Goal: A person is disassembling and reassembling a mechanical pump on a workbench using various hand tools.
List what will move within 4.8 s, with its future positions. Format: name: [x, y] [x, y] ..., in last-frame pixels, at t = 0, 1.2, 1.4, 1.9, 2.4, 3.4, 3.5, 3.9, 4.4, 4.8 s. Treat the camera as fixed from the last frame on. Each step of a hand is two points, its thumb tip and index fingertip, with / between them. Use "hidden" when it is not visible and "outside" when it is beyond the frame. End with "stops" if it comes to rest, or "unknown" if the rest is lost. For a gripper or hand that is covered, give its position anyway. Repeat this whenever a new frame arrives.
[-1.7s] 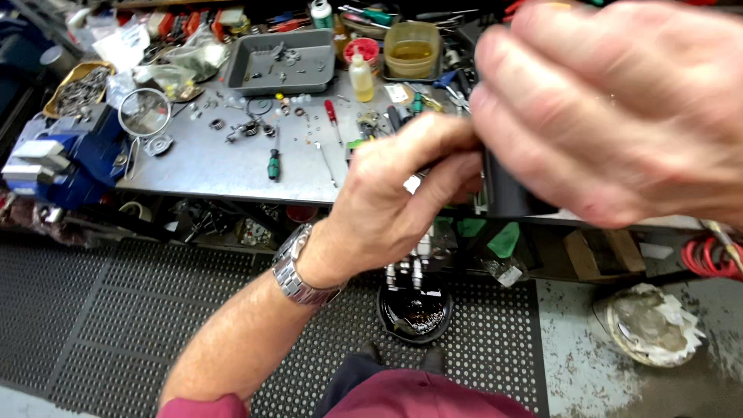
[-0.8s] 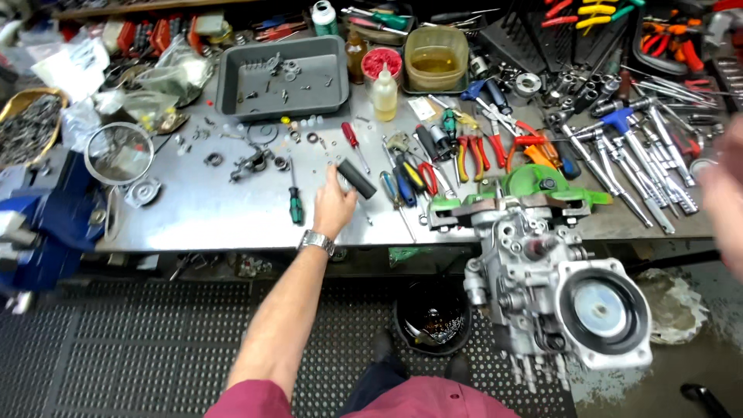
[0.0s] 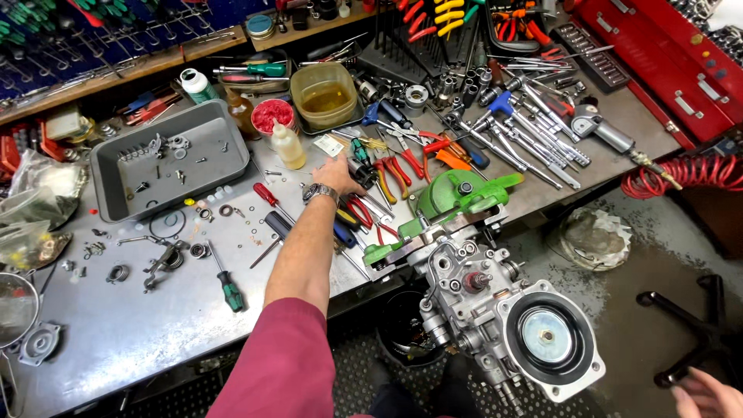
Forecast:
black screwdriver with red cap: [361, 173] outside outside outside outside outside [736, 298] outside outside outside
left hand: [367, 195]/[344, 155] outside outside outside [733, 331]/[733, 301] outside/[705, 297] [734, 332]/[698, 289] [685, 333]/[691, 259] [687, 344]/[712, 271] outside

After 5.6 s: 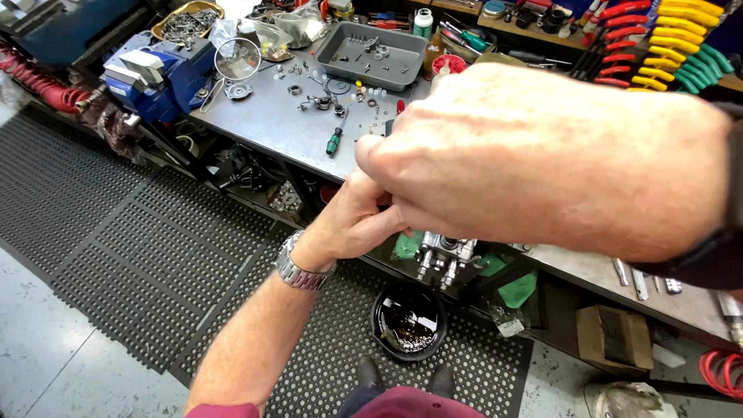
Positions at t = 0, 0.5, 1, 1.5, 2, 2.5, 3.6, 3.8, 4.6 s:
black screwdriver with red cap: [488, 200] [414, 192] [419, 183] [423, 173] [431, 173] [429, 160] [423, 146] [423, 169] hidden
left hand: [419, 215]/[415, 212] [436, 205]/[416, 204] [444, 203]/[433, 204] [461, 192]/[429, 178] [443, 196]/[445, 190] [431, 191]/[439, 183] [430, 188]/[442, 185] [428, 190]/[439, 183] [439, 191]/[427, 182]
right hand: [419, 191]/[430, 185] [417, 206]/[440, 178] [431, 200]/[417, 188] [422, 175]/[449, 156] [447, 132]/[457, 144] [420, 122]/[449, 142] [449, 128]/[450, 149] [413, 118]/[439, 134] [428, 149]/[455, 148]

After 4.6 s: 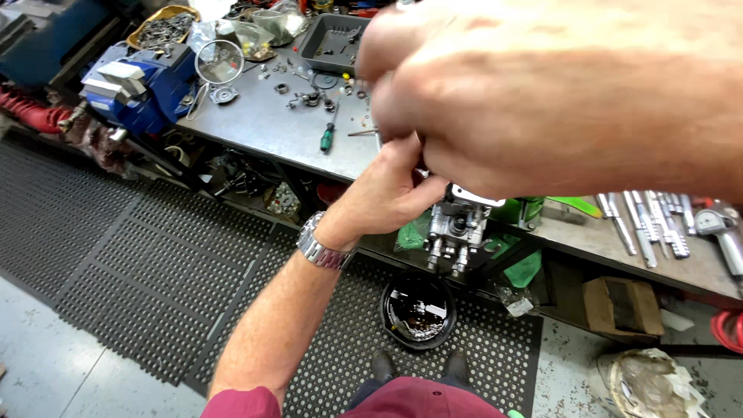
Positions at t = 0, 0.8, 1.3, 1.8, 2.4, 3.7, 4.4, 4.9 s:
black screwdriver with red cap: hidden [426, 144] [435, 122] [425, 134] hidden outside [670, 5] [594, 53]
small metal bolt: hidden hidden hidden hidden [443, 206] [411, 180] [395, 232] hidden
left hand: [444, 174]/[431, 167] [442, 182]/[429, 174] [451, 175]/[437, 176] [437, 180]/[431, 171] [447, 207]/[435, 194] [406, 176]/[402, 168] [391, 215]/[400, 214] [375, 203]/[378, 210]
right hand: [433, 130]/[461, 125] [432, 147]/[463, 137] [463, 118]/[462, 143] [437, 140]/[454, 120] [434, 139]/[433, 109] outside outside/[649, 5] [601, 5]/[569, 56]

